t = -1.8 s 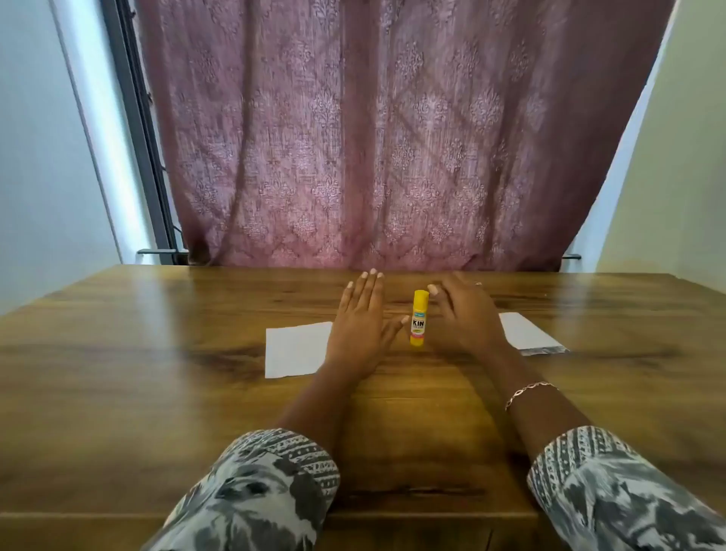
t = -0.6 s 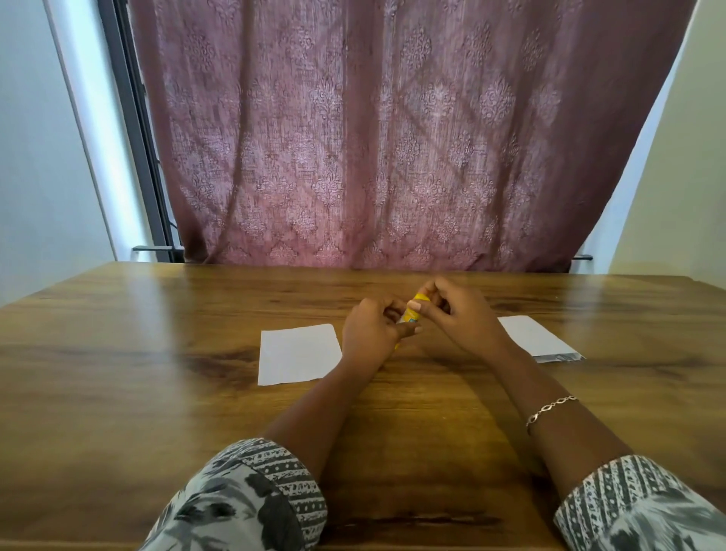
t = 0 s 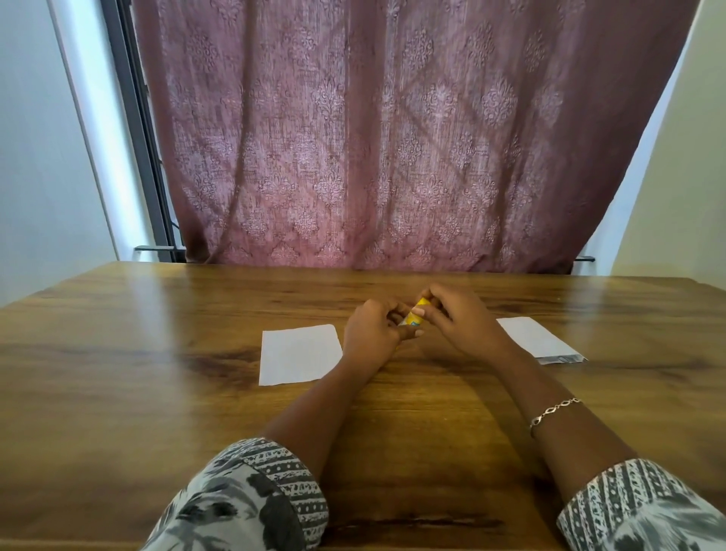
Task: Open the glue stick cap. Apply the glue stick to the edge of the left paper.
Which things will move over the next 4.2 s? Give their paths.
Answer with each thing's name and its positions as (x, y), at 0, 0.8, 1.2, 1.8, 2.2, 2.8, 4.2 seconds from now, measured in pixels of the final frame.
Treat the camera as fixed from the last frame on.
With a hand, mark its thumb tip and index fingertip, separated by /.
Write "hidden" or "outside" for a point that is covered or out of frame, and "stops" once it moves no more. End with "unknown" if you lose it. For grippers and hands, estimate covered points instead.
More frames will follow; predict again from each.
glue stick tube: (404, 327) (400, 325) (400, 323) (397, 322) (399, 322) (401, 313) (399, 308)
yellow glue stick cap: (421, 307) (422, 307) (425, 310) (423, 309) (427, 310) (469, 301) hidden
left hand: (423, 330)/(414, 317) (419, 328)/(412, 310) (418, 328)/(416, 310) (417, 327)/(415, 306) (419, 325)/(415, 305) (411, 315)/(403, 298) (404, 307)/(404, 293)
right hand: (413, 307)/(415, 304) (410, 309)/(413, 298) (423, 315)/(412, 304) (424, 314)/(419, 303) (420, 318)/(416, 307) (458, 310)/(448, 297) (391, 333)/(391, 335)

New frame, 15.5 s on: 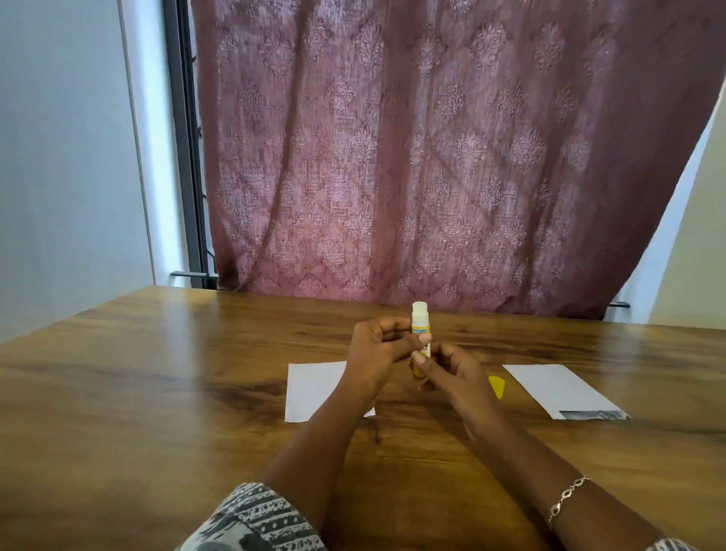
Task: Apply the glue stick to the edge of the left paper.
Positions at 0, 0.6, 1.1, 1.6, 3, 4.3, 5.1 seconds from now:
glue stick tube: (422, 340) (415, 355) (422, 350) (448, 340) (437, 346) (433, 351) (437, 358)
plain white paper square: (327, 391) (330, 390) (351, 393) (390, 398) stops
left hand: (429, 338)/(429, 328) (325, 370)/(304, 351) (348, 380)/(330, 353) (383, 385)/(363, 365) (406, 402)/(407, 378) stops
right hand: (412, 354)/(408, 351) (404, 360)/(404, 357) (411, 354)/(406, 347) (439, 340)/(437, 328) (423, 347)/(424, 349) (417, 354)/(426, 353) (420, 363)/(430, 364)

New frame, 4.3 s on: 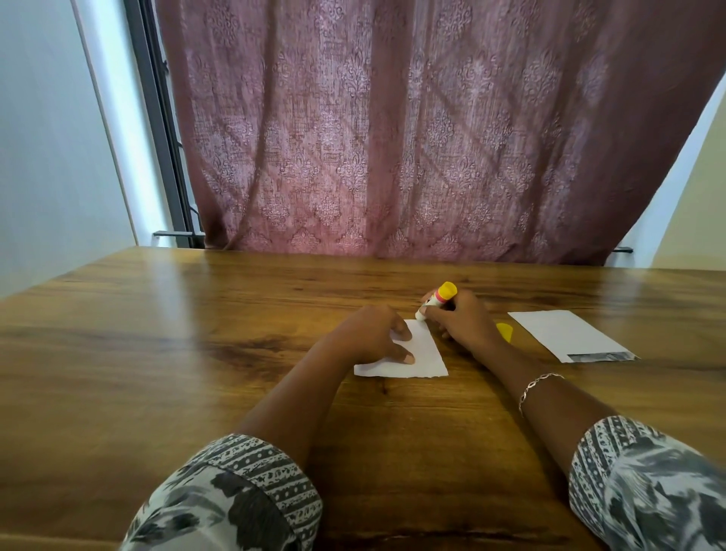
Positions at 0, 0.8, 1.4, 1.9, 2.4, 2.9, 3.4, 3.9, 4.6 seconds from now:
glue stick tube: (437, 301) (442, 308) (454, 321) (460, 335) (469, 337) (487, 322) (471, 321) (464, 317) (460, 320)
left hand: (411, 352)/(410, 329) (411, 354)/(410, 330) (411, 354)/(409, 331) (409, 357)/(407, 333) (410, 356)/(408, 333) (404, 350)/(399, 328) (412, 345)/(393, 324) (413, 350)/(414, 337) (413, 347)/(415, 333)
right hand: (420, 305)/(430, 304) (424, 313)/(435, 314) (431, 327)/(440, 321) (437, 340)/(447, 336) (447, 340)/(456, 344) (467, 322)/(466, 320) (456, 321)/(460, 318) (450, 319)/(455, 320) (446, 321)/(451, 314)

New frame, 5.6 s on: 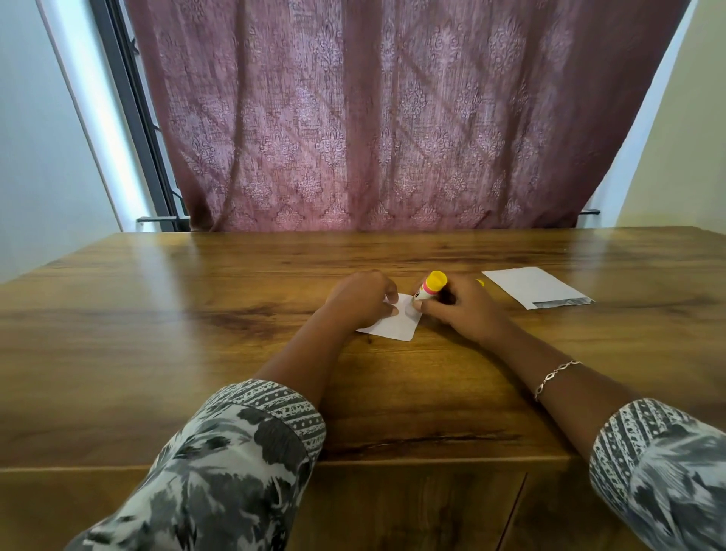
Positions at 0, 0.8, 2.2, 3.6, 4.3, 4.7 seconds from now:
glue stick tube: (428, 291) (416, 306) (452, 273) (440, 276) (432, 281) (428, 289)
left hand: (394, 307)/(394, 295) (394, 304)/(393, 293) (403, 304)/(365, 291) (394, 301)/(392, 292) stops
right hand: (411, 301)/(410, 290) (402, 310)/(399, 305) (438, 267)/(439, 278) (428, 276)/(432, 273) (418, 288)/(421, 280) (412, 297)/(412, 287)

